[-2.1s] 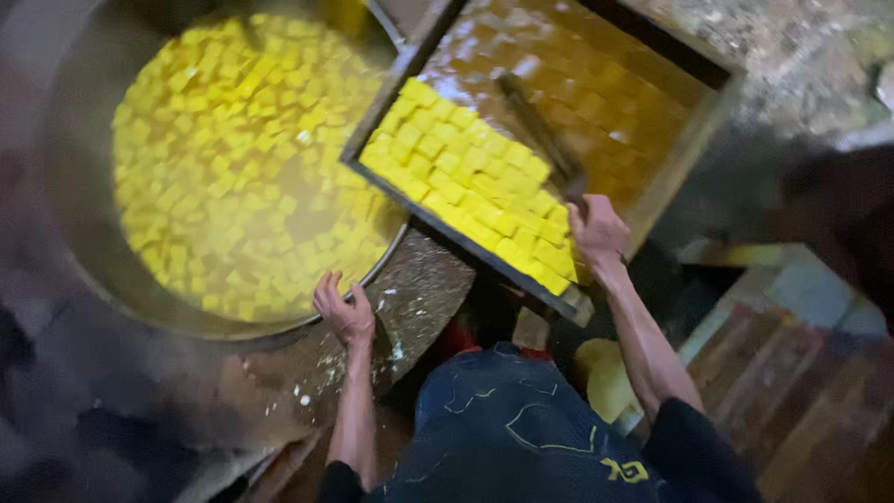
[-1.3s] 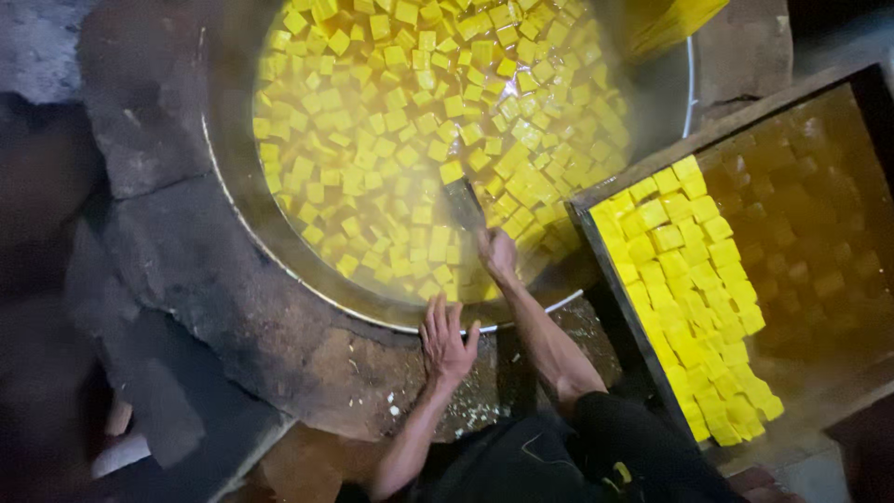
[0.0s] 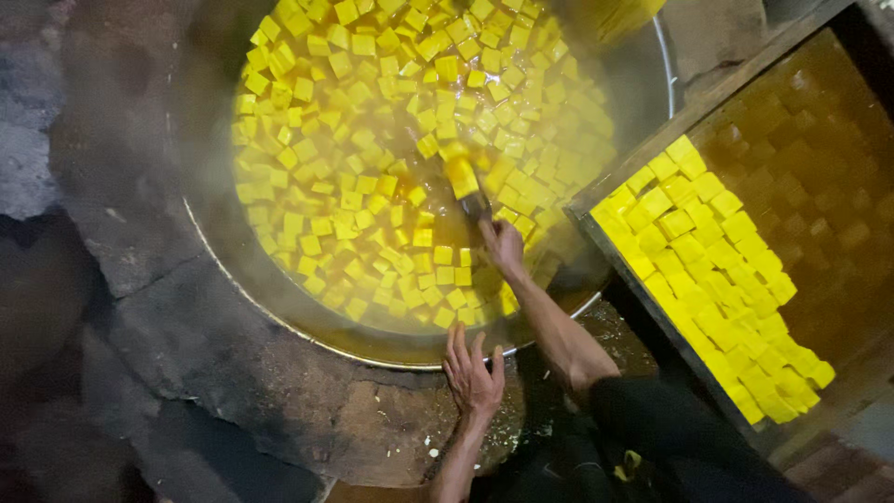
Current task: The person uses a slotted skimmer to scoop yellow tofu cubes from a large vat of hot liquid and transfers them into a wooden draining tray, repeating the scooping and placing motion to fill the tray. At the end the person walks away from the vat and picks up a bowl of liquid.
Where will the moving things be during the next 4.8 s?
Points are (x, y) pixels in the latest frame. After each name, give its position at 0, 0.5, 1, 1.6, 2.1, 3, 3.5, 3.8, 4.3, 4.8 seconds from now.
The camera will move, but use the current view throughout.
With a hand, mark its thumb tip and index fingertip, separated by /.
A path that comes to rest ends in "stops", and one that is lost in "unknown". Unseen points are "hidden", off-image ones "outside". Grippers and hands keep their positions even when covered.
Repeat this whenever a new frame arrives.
black slotted skimmer: (464, 184) (484, 100) (763, 291) (829, 360) outside (826, 305) (492, 232) (487, 219) (449, 168) (493, 201)
scoop of yellow tofu cubes: (455, 168) (473, 60) (754, 250) (796, 326) (843, 370) hidden hidden hidden hidden hidden
left hand: (498, 350)/(479, 334) (486, 338)/(469, 326) (498, 334)/(484, 323) (632, 363)/(625, 348) (836, 371)/(856, 351) (606, 316)/(597, 296) (486, 332)/(461, 312) (493, 338)/(470, 315) (491, 343)/(474, 324) (487, 344)/(474, 328)
right hand: (474, 210)/(487, 216) (519, 176)/(512, 178) (798, 351)/(796, 348) (877, 422)/(887, 417) outside (820, 386)/(804, 384) (546, 266)/(556, 276) (526, 257)/(537, 266) (466, 189)/(485, 189) (515, 243)/(521, 249)

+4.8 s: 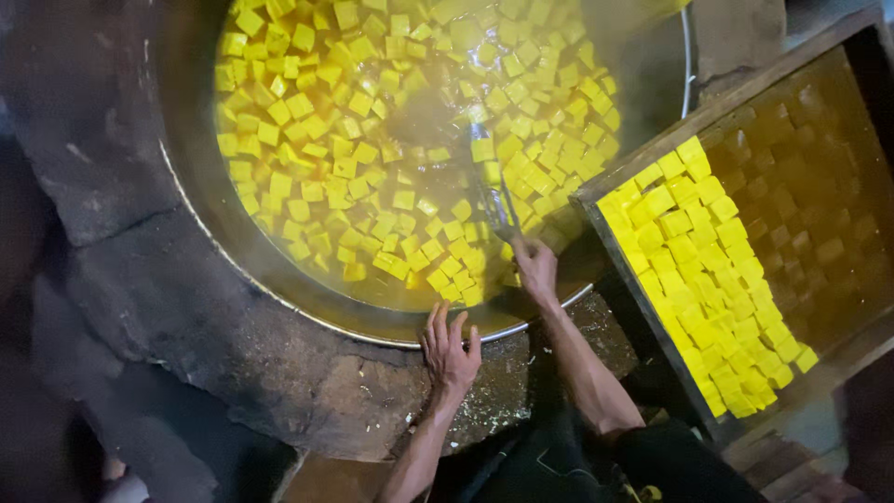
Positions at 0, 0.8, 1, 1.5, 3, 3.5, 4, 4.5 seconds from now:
black slotted skimmer: (493, 189) (551, 113) (693, 201) (748, 209) (734, 215) (760, 235) (743, 375) (726, 298)
scoop of yellow tofu cubes: (485, 158) (552, 54) (703, 132) (729, 182) (729, 182) (729, 182) (704, 173) (711, 154)
left hand: (474, 330)/(463, 314) (453, 322)/(439, 316) (445, 319)/(436, 305) (610, 204)/(616, 186) (459, 295)/(459, 281) (607, 240)/(608, 221) (727, 142)/(729, 139) (526, 225)/(522, 213)
right hand: (511, 233)/(515, 239) (576, 194)/(561, 208) (709, 259)/(695, 267) (754, 268)/(763, 273) (736, 280)/(754, 284) (749, 302)/(764, 303) (727, 426)/(724, 426) (713, 373)/(711, 371)

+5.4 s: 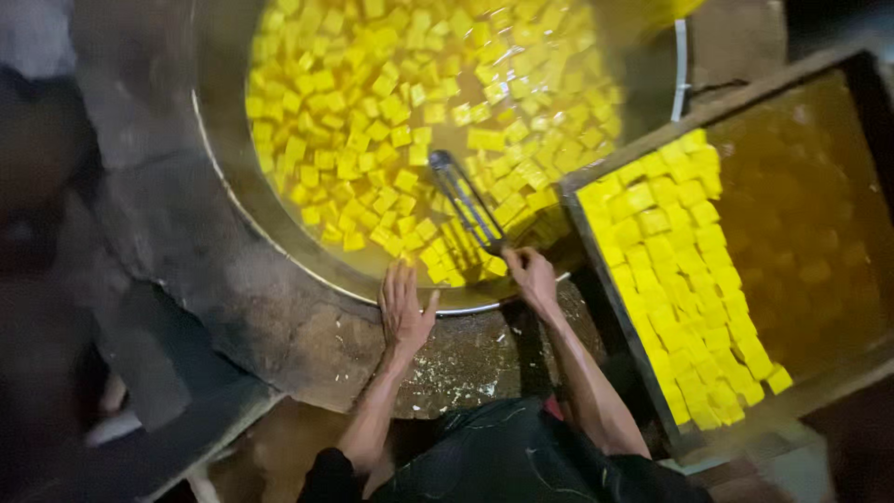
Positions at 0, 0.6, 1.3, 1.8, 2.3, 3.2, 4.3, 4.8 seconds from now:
black slotted skimmer: (468, 205) (442, 167) (467, 196) (432, 176) (462, 117) (773, 325) (760, 310) (761, 359)
scoop of yellow tofu cubes: hidden hidden (450, 167) (424, 140) (459, 73) (777, 291) (729, 250) (723, 256)
left hand: (436, 294)/(411, 265) (437, 297)/(410, 274) (432, 298)/(409, 279) (430, 296)/(408, 275) (427, 294)/(405, 273) (505, 278)/(496, 254) (703, 200)/(726, 184) (723, 225)/(741, 215)
right hand: (504, 252)/(511, 258) (444, 182)/(451, 202) (488, 237)/(502, 238) (436, 204)/(442, 220) (466, 153)/(477, 158) (790, 395)/(792, 394) (759, 380)/(779, 383) (745, 429)/(759, 432)

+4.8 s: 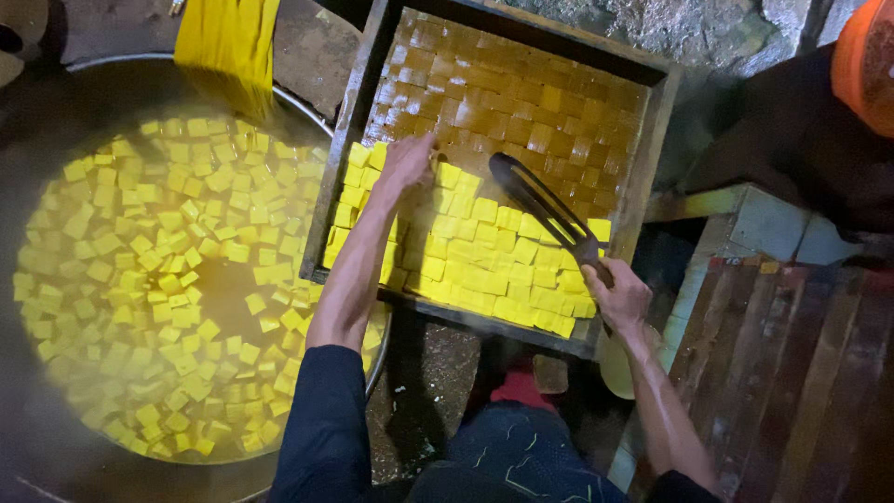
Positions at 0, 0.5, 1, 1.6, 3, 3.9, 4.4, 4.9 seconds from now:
black slotted skimmer: (548, 212) (493, 181) (279, 306) (241, 303) (251, 258) (510, 198) (555, 195) (440, 195)
scoop of yellow tofu cubes: hidden hidden hidden (217, 308) (220, 245) (478, 172) (509, 201) hidden
left hand: (431, 158)/(434, 140) (394, 277)/(399, 253) (312, 416)/(284, 418) (325, 414)/(303, 411) (324, 420)/(305, 417) (306, 420)/(286, 417) (375, 352)/(361, 344) (333, 398)/(314, 395)
right hand: (586, 270)/(600, 260) (546, 221)/(559, 213) (342, 318)/(357, 307) (265, 307)/(280, 291) (249, 271)/(276, 267) (557, 236)/(563, 228) (598, 239)/(614, 232) (517, 263)/(517, 259)

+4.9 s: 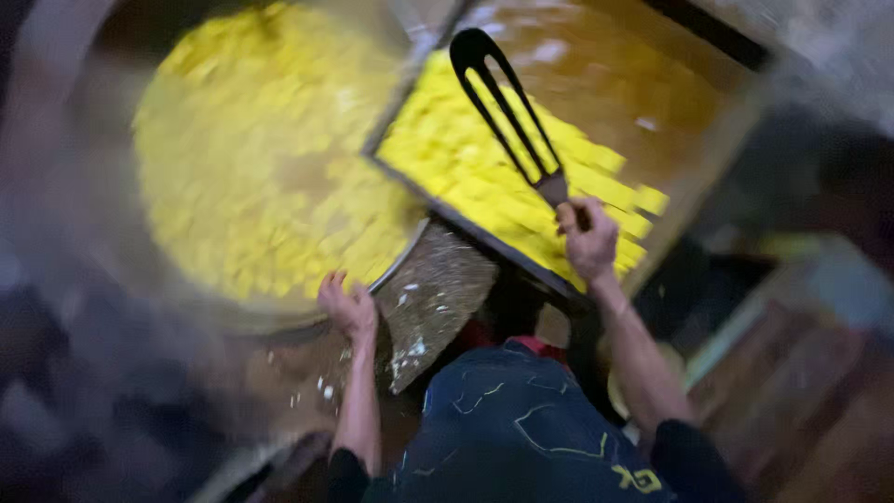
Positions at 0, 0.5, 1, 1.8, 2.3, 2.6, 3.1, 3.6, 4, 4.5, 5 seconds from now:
black slotted skimmer: (513, 120) (335, 181) (317, 165) (343, 77) (681, 194) (710, 189) (735, 259) (737, 322) (726, 312) (657, 208) (343, 176)
scoop of yellow tofu cubes: hidden hidden hidden (314, 21) (663, 158) (653, 182) (646, 181) (637, 202) (640, 186) hidden hidden
left hand: (355, 278)/(341, 269) (347, 283)/(327, 275) (358, 297)/(344, 289) (339, 293)/(325, 293) (393, 243)/(380, 227) (533, 206)/(539, 188) (633, 175)/(658, 151) (638, 189)/(662, 175) (646, 218)/(663, 209) (453, 237)/(450, 232) (350, 284)/(328, 275)
right hand: (562, 209)/(563, 208) (355, 198)/(377, 216) (325, 178)/(330, 197) (397, 147)/(396, 159) (727, 261)/(732, 265) (759, 251)/(783, 249) (751, 333)/(762, 333) (735, 379)/(739, 378) (731, 378)/(737, 379) (681, 287)/(679, 286) (378, 208)/(391, 218)

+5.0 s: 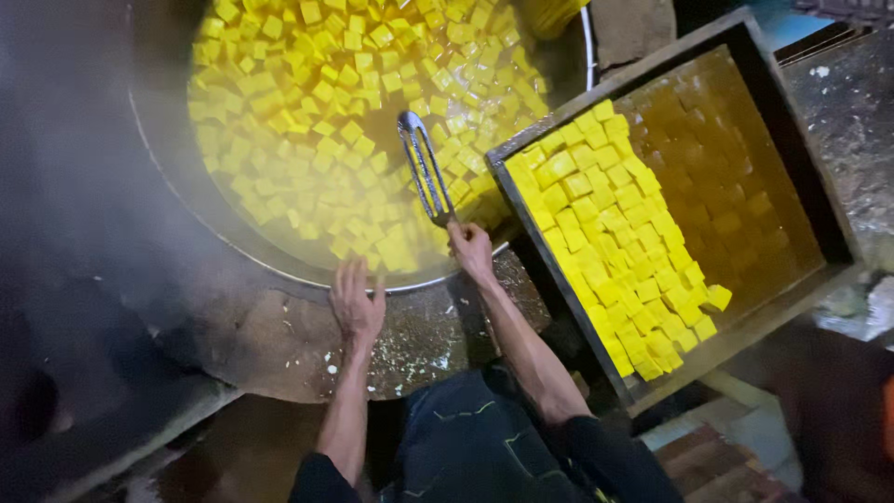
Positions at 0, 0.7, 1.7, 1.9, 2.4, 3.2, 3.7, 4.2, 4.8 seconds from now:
black slotted skimmer: (426, 170) (438, 114) (725, 423) (711, 432) (765, 394) (430, 190) (373, 160) (436, 205) (427, 131)
yellow tofu cube: hidden (426, 59) (696, 316) (693, 322) hidden hidden hidden hidden hidden
scoop of yellow tofu cubes: hidden hidden hidden hidden hidden hidden (351, 127) (436, 211) (414, 103)
left hand: (381, 276)/(362, 257) (359, 293)/(350, 282) (661, 304)/(688, 285) (692, 323)/(733, 304) (610, 351)/(624, 329) (423, 291)/(400, 266) (425, 308)/(403, 284) (424, 310)/(405, 285) (415, 315)/(399, 298)
right hand: (447, 219)/(450, 231) (461, 197)/(456, 200) (670, 480)/(685, 478) (660, 491)/(675, 490) (689, 451)/(683, 447) (443, 214)/(466, 222) (409, 210)/(414, 213) (444, 237)/(457, 244) (428, 147)/(445, 161)

